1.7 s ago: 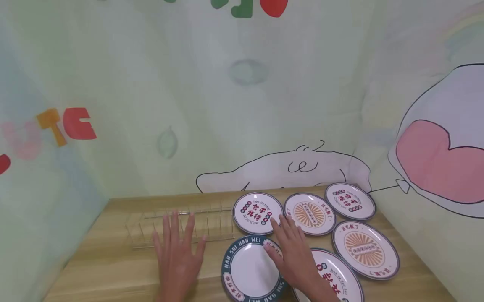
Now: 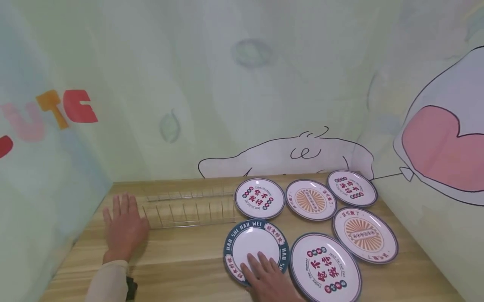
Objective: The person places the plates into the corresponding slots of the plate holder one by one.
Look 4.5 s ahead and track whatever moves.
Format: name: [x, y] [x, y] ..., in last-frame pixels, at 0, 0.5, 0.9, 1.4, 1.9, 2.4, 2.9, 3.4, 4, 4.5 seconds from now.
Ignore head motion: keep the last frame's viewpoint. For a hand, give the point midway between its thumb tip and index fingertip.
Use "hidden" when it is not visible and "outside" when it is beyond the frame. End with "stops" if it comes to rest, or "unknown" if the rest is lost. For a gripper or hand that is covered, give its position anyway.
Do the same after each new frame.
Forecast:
teal-rimmed white plate: [256, 253] [255, 253] [246, 256] [241, 243] [219, 206] [190, 177] [144, 165] [141, 168] [144, 179] [146, 191]
left hand: [131, 204] [131, 205] [131, 206] [127, 207] [129, 207] [131, 207] [130, 207] [131, 208] [131, 214] [130, 214]
right hand: [231, 279] [236, 286] [235, 289] [236, 271] [215, 231] [184, 198] [139, 184] [132, 178] [125, 186] [125, 194]

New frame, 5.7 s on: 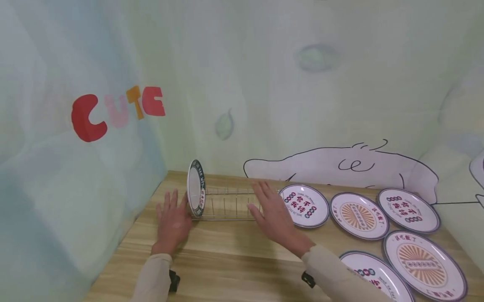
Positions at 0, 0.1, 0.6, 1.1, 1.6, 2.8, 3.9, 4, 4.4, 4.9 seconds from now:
left hand: [180, 202] [180, 202] [179, 202] [179, 203] [179, 202] [174, 200] [169, 180] [173, 180] [178, 182] [179, 180]
right hand: [241, 192] [257, 194] [292, 202] [289, 208] [269, 202] [266, 208] [286, 218] [286, 218] [289, 218] [294, 216]

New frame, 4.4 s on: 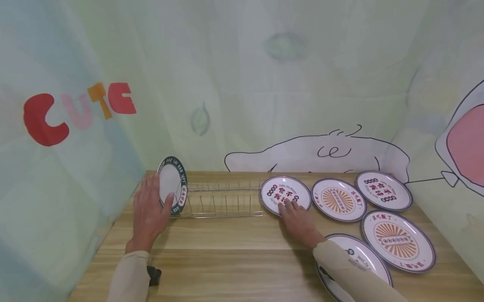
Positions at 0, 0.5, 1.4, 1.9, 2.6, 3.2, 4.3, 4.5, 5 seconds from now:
white plate with red characters: [285, 196] [288, 194] [258, 162] [202, 147] [182, 160] [181, 159] [183, 182] stops
right hand: [273, 209] [278, 207] [250, 177] [194, 169] [170, 178] [167, 172] [164, 188] [162, 191] [160, 195]

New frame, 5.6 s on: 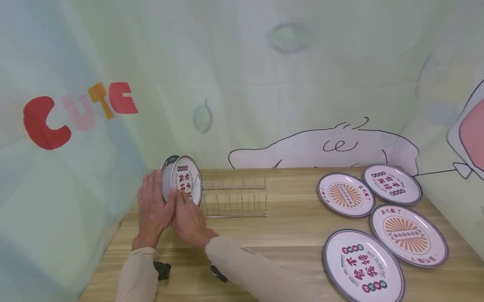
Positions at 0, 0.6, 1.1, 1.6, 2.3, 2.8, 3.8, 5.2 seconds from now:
white plate with red characters: [363, 268] [363, 268] [363, 268] [363, 268] [362, 259] [349, 252] [257, 170] [198, 161]
right hand: [167, 196] [230, 202] [305, 228] [317, 258] [329, 265] [327, 263] [254, 187] [184, 167]

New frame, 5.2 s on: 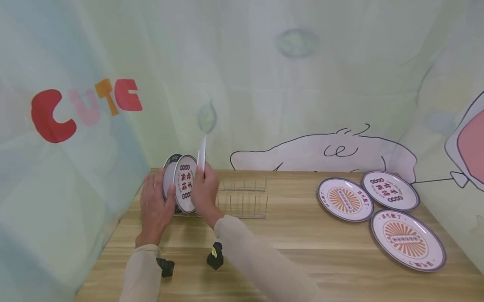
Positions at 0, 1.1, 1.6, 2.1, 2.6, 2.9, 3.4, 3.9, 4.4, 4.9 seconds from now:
white plate with red characters: [202, 161] [202, 181] stops
orange sunburst plate: [345, 200] [345, 200] [345, 200] [345, 200] [345, 200] [345, 200] [346, 199] [343, 197] [322, 188] [279, 154]
right hand: [187, 166] [181, 187] [182, 189] [212, 178] [293, 185] [312, 198] [315, 201] [320, 204] [302, 192] [264, 164]

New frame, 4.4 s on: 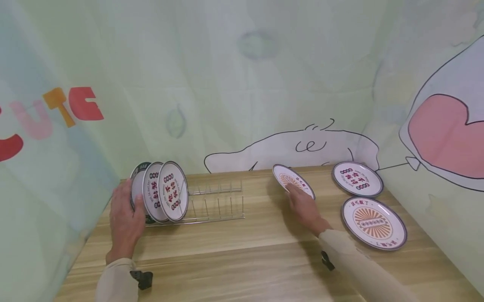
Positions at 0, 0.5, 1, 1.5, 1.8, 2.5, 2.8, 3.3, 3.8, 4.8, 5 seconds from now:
orange sunburst plate: [293, 184] [247, 154] [187, 153] [182, 169] [180, 170] [184, 187] [184, 186] [190, 186] [213, 186] [220, 186] [221, 186]
wire plate rack: [196, 203] [196, 203] [196, 203] [196, 203] [196, 203] [196, 203] [196, 203] [201, 201] [225, 200] [231, 199] [231, 199]
left hand: [128, 185] [129, 185] [128, 185] [129, 185] [129, 186] [129, 186] [129, 185] [136, 182] [161, 181] [169, 184] [170, 184]
right hand: [277, 189] [237, 165] [179, 166] [169, 181] [165, 179] [166, 196] [167, 199] [174, 199] [197, 198] [204, 201] [206, 201]

